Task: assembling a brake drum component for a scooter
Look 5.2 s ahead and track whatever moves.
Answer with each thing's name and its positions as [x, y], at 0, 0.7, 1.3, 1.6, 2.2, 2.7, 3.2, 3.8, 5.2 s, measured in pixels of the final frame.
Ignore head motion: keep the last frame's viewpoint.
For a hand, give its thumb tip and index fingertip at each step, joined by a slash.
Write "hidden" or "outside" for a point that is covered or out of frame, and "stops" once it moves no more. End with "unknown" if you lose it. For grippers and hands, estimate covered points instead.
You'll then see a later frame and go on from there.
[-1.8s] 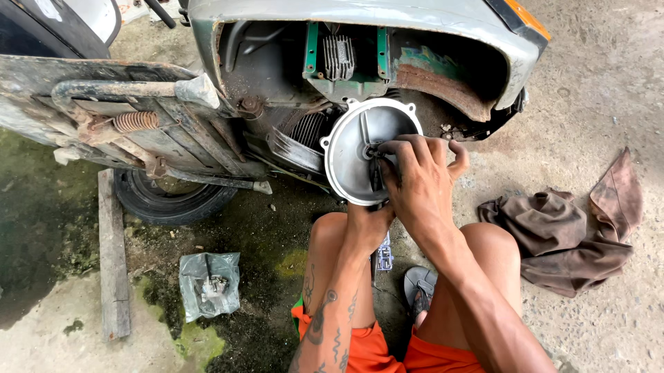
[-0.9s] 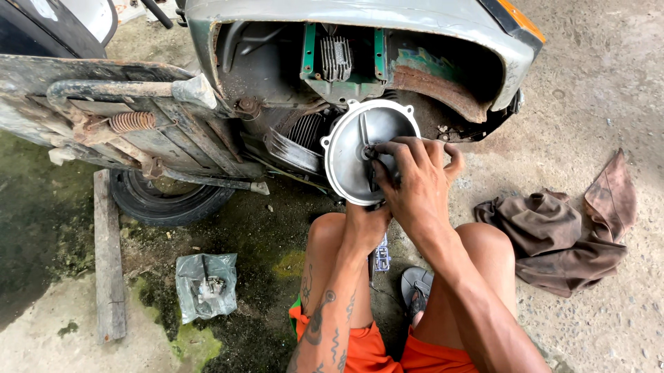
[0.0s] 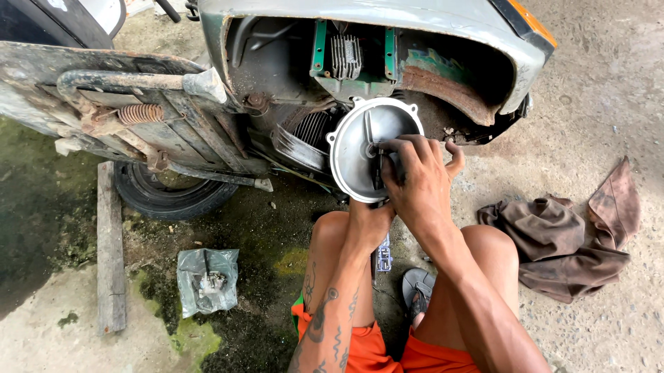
round silver drum cover: [378, 149] [377, 148] [382, 147] [387, 151] [394, 153] [387, 151] [383, 148] [394, 153] [388, 152]
small metal plunger piece: [373, 149] [376, 149] [390, 175] hidden hidden hidden [392, 178] [400, 165] [392, 153]
left hand: [422, 186]/[403, 154] [420, 188]/[404, 156] [416, 192]/[402, 161] [406, 181]/[402, 177] [407, 180]/[407, 178] [417, 196]/[402, 163] [410, 196]/[398, 166] [416, 186]/[412, 180] [415, 196]/[410, 168]
right hand: [385, 160]/[385, 147] [381, 158]/[389, 153] [396, 169]/[407, 160] [387, 181]/[407, 177] [392, 183]/[409, 181] [391, 166]/[404, 158] [401, 177]/[416, 174] [400, 172]/[411, 163] [393, 162]/[409, 157]

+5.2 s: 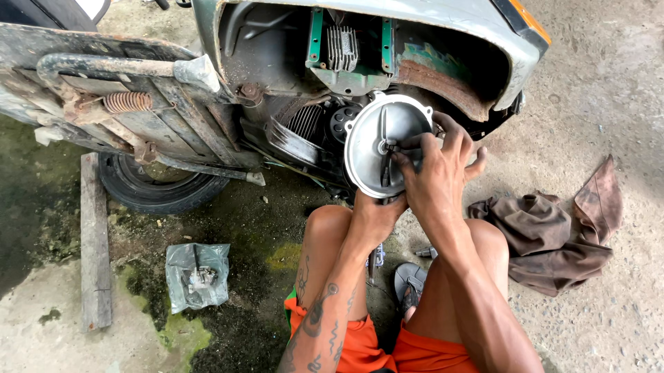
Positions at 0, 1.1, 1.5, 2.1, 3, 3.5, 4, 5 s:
small metal plunger piece: [392, 147] [392, 148] [395, 151] [393, 149] [392, 148] [404, 154] [391, 150] [389, 149]
right hand: [394, 156]/[409, 152] [392, 161]/[411, 156] [398, 166]/[414, 161] [397, 161]/[410, 158] [399, 162]/[411, 154] [411, 162]/[414, 157] [400, 156]/[402, 147] [397, 159]/[399, 151]

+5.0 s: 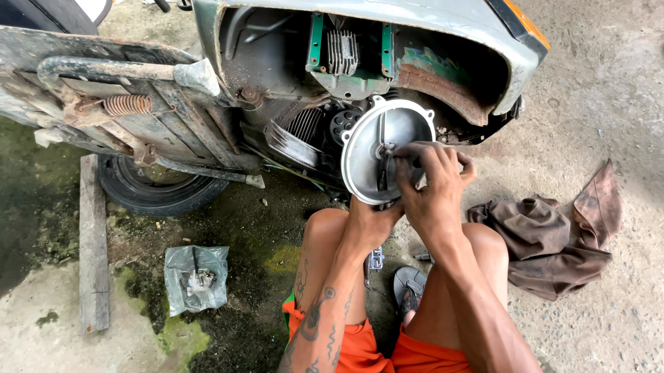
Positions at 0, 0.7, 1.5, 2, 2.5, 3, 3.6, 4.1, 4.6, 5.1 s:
round silver drum cover: [388, 151] [385, 150] [391, 153] [389, 152] [388, 150] [370, 147] [375, 149] stops
small metal plunger piece: [388, 150] [394, 150] [388, 154] [387, 151] [383, 148] [373, 142] [379, 144] [384, 148] [383, 149] [379, 147]
left hand: [417, 195]/[410, 160] [417, 194]/[404, 158] [420, 193]/[407, 157] [418, 196]/[405, 157] [416, 199]/[402, 158] [409, 197]/[397, 156] [412, 198]/[400, 161] [413, 201]/[400, 168] stops

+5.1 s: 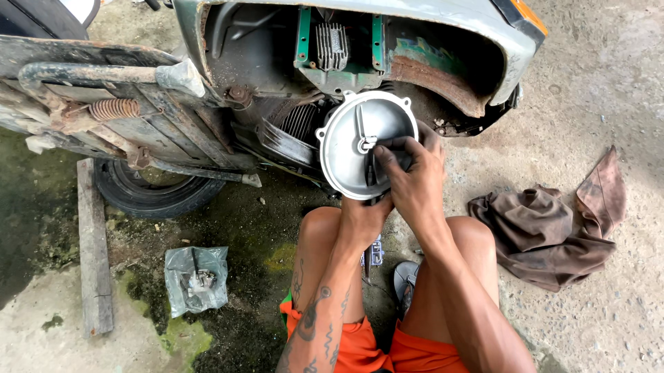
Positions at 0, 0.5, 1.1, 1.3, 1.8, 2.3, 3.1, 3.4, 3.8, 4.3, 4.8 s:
left hand: [405, 194]/[393, 168] [405, 194]/[393, 172] [405, 193]/[392, 174] [403, 192]/[390, 175] [400, 189]/[387, 175] [399, 187]/[388, 178] [396, 188]/[384, 185] [396, 188]/[384, 187] [395, 188]/[383, 190] [395, 188]/[383, 193] [394, 189]/[382, 196]

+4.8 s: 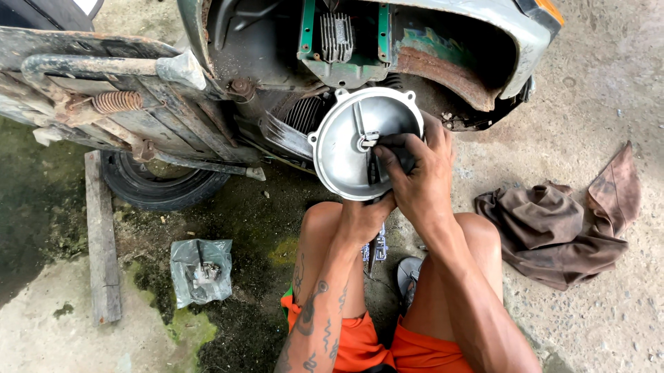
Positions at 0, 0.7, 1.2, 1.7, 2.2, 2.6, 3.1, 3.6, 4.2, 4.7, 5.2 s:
small metal plunger piece: [370, 139] [369, 139] [379, 142] [399, 138] [393, 147] [387, 154] [387, 151] [385, 151] [388, 151] [390, 149] [379, 154]
left hand: [401, 187]/[388, 194] [402, 185]/[390, 196] [405, 183]/[390, 194] [399, 182]/[379, 159] [407, 186]/[388, 148] [404, 185]/[387, 149] [410, 186]/[394, 151] [404, 191]/[389, 155] [400, 189]/[389, 157] [403, 191]/[384, 150] [408, 193]/[389, 153]
right hand: [377, 148]/[385, 145] [375, 153]/[387, 142] [384, 152]/[393, 142] [404, 138]/[407, 134] [388, 154]/[398, 144] [384, 162]/[393, 152] [388, 158]/[391, 144] [388, 156]/[392, 148] [391, 157]/[397, 153] [391, 157]/[401, 154] [381, 156]/[387, 147]

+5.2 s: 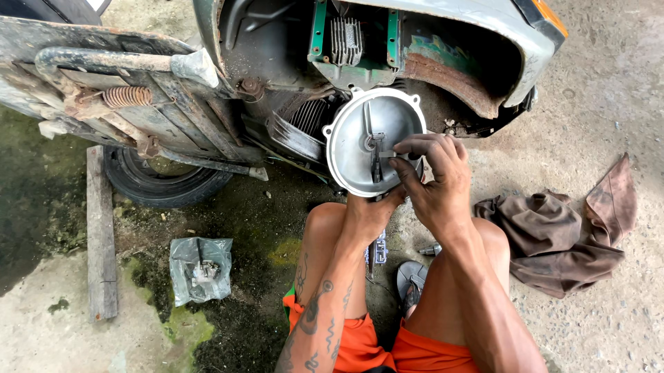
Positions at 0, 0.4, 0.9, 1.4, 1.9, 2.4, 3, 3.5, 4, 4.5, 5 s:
round silver drum cover: [377, 142] [375, 142] [377, 142] [376, 141] [379, 142] [378, 143] [378, 142] [372, 139] [368, 139] [365, 138] [359, 136]
small metal plunger piece: [388, 154] [397, 144] [396, 149] [398, 144] [406, 141] [410, 141] [378, 142] [373, 139] [371, 141] [367, 136] [360, 133]
left hand: [413, 194]/[396, 154] [408, 190]/[397, 158] [410, 192]/[396, 159] [412, 190]/[395, 152] [410, 192]/[395, 153] [412, 190]/[396, 152] [411, 185]/[398, 152] [410, 181]/[396, 155] [408, 180]/[396, 161] [407, 178]/[396, 165] [404, 178]/[394, 170]
right hand: [390, 156]/[397, 148] [400, 153]/[402, 143] [407, 147]/[402, 142] [397, 155]/[402, 138] [413, 141]/[409, 131] [413, 144]/[411, 133] [386, 149]/[388, 137] [377, 145]/[384, 137] [377, 144]/[380, 139] [377, 144]/[377, 139] [383, 154]/[381, 146]

